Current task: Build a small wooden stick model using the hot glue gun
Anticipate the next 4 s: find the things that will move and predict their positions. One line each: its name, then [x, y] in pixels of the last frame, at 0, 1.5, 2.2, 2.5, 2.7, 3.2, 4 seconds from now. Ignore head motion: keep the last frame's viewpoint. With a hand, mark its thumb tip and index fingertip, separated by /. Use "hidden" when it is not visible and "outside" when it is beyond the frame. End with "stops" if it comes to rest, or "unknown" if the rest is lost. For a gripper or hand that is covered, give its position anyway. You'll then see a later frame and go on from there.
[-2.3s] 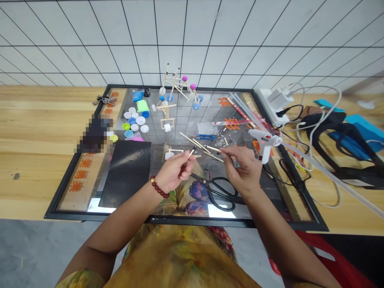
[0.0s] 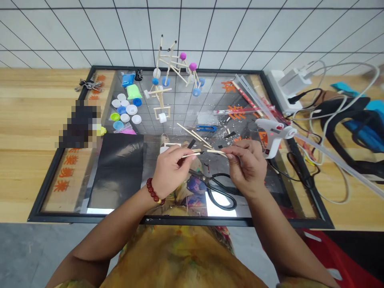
short black-tipped wooden stick: [215, 151] [208, 156] [209, 155] [209, 155] stops
right hand: [227, 153]/[222, 150] [222, 156]/[216, 157] [221, 156]/[217, 155] [221, 157]/[216, 156] [221, 157]/[216, 157] [221, 158]/[216, 158] [225, 159]/[215, 161]

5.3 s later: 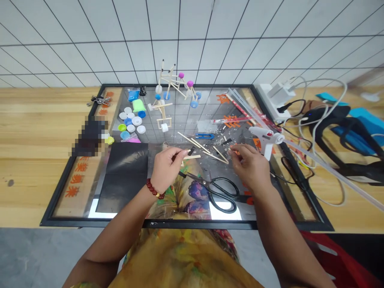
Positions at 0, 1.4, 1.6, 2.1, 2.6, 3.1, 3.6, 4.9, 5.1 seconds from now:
short black-tipped wooden stick: [185, 152] [191, 144] [189, 150] [185, 155] [185, 156] [200, 134] [200, 135] stops
left hand: [186, 152]/[186, 157] [176, 144]/[176, 142] [181, 147]/[179, 145] [182, 149]/[181, 147] [184, 151]/[184, 151] [151, 143]/[149, 137] [155, 144]/[153, 139] [161, 143]/[161, 137] [162, 138]/[164, 133]
right hand: [231, 152]/[229, 150] [190, 153]/[194, 158] [189, 158]/[193, 163] [186, 163]/[190, 167] [186, 165]/[190, 171] [206, 134]/[204, 136] [205, 138]/[206, 140] [210, 143]/[209, 143] [216, 139]/[215, 140]

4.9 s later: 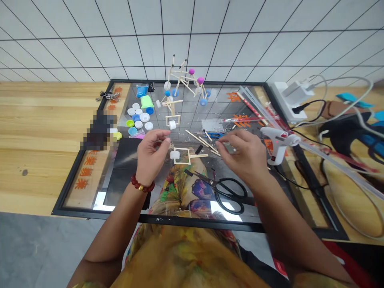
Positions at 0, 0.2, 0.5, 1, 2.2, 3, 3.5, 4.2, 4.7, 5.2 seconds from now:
short black-tipped wooden stick: [209, 136] [209, 136] [209, 136] [221, 132] [216, 137] stops
wooden stick frame with white cap: [187, 156] [187, 156] [187, 156] [187, 156] [187, 156] [187, 156] [188, 152] [199, 150] [204, 156] [202, 155]
left hand: [170, 140]/[171, 133] [171, 135]/[174, 129] [169, 139]/[173, 136] [169, 140]/[173, 137] [171, 140]/[175, 137] [180, 148]/[180, 138] [182, 161]/[190, 136] [194, 161]/[197, 135] [194, 153]/[202, 154] [198, 154]/[201, 152]
right hand: [221, 142]/[219, 142] [227, 138]/[226, 139] [214, 139]/[217, 138] [223, 136]/[224, 139] [216, 140]/[223, 144] [215, 147]/[212, 148] [207, 153]/[204, 149] [216, 144]/[212, 146] [220, 146]/[217, 146] [214, 143]/[215, 147]

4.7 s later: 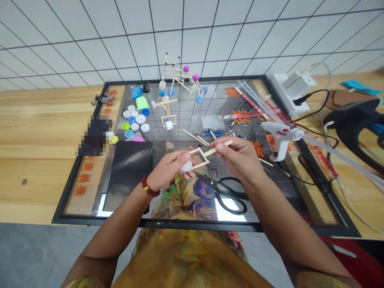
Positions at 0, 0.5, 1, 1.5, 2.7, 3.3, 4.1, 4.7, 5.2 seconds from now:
wooden stick frame with white cap: [201, 156] [199, 155] [199, 155] [199, 156] [199, 156] [198, 161] [202, 162] [191, 152] [189, 150]
left hand: [190, 154]/[199, 154] [194, 155]/[198, 152] [197, 158]/[199, 153] [192, 152]/[199, 153] [203, 167]/[191, 138] [195, 153]/[196, 161] [204, 160]/[206, 168] [194, 153]/[196, 154] [199, 163]/[193, 152]
right hand: [215, 146]/[213, 146] [210, 143]/[211, 146] [210, 143]/[211, 146] [208, 144]/[210, 145] [216, 142]/[210, 144] [213, 146]/[205, 145] [207, 146]/[212, 152] [272, 155]/[284, 162] unknown

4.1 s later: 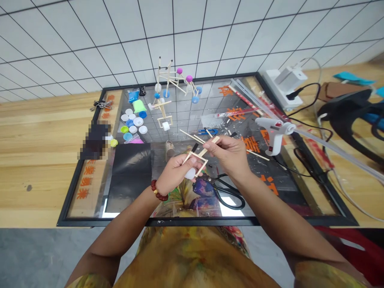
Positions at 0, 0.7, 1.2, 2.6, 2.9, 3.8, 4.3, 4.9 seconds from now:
wooden stick frame with white cap: [199, 160] [188, 151] [185, 150] [188, 149] [188, 149] [188, 149] [189, 150] [187, 148]
white hot glue gun: [275, 130] [276, 131] hidden [226, 154] [228, 155] [229, 157] [232, 159] [235, 160]
left hand: [199, 158]/[202, 166] [189, 152]/[192, 152] [195, 161]/[190, 151] [195, 164]/[186, 151] [195, 163]/[187, 152] [195, 163]/[186, 152] [194, 163]/[186, 149] [179, 157]/[178, 136]
right hand: [202, 144]/[207, 150] [267, 150]/[278, 156] unknown

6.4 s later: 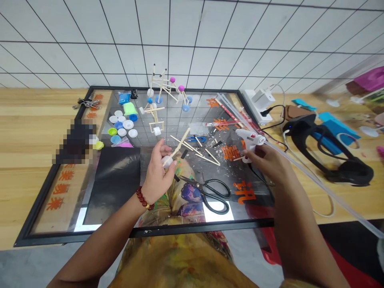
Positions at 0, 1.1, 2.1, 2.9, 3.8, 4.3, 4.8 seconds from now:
wooden stick frame with white cap: [176, 150] [189, 166] [191, 172] [191, 166] [198, 176] stops
left hand: [175, 162]/[166, 141] [185, 164]/[186, 171] [188, 171]/[194, 174] [187, 164]/[190, 166] [193, 174]/[202, 179] [194, 176]/[203, 180] [194, 175]/[204, 180]
right hand: [244, 152]/[248, 153] [199, 155]/[197, 158] [205, 158]/[201, 158] [206, 155]/[201, 157] [210, 157]/[203, 158] stops

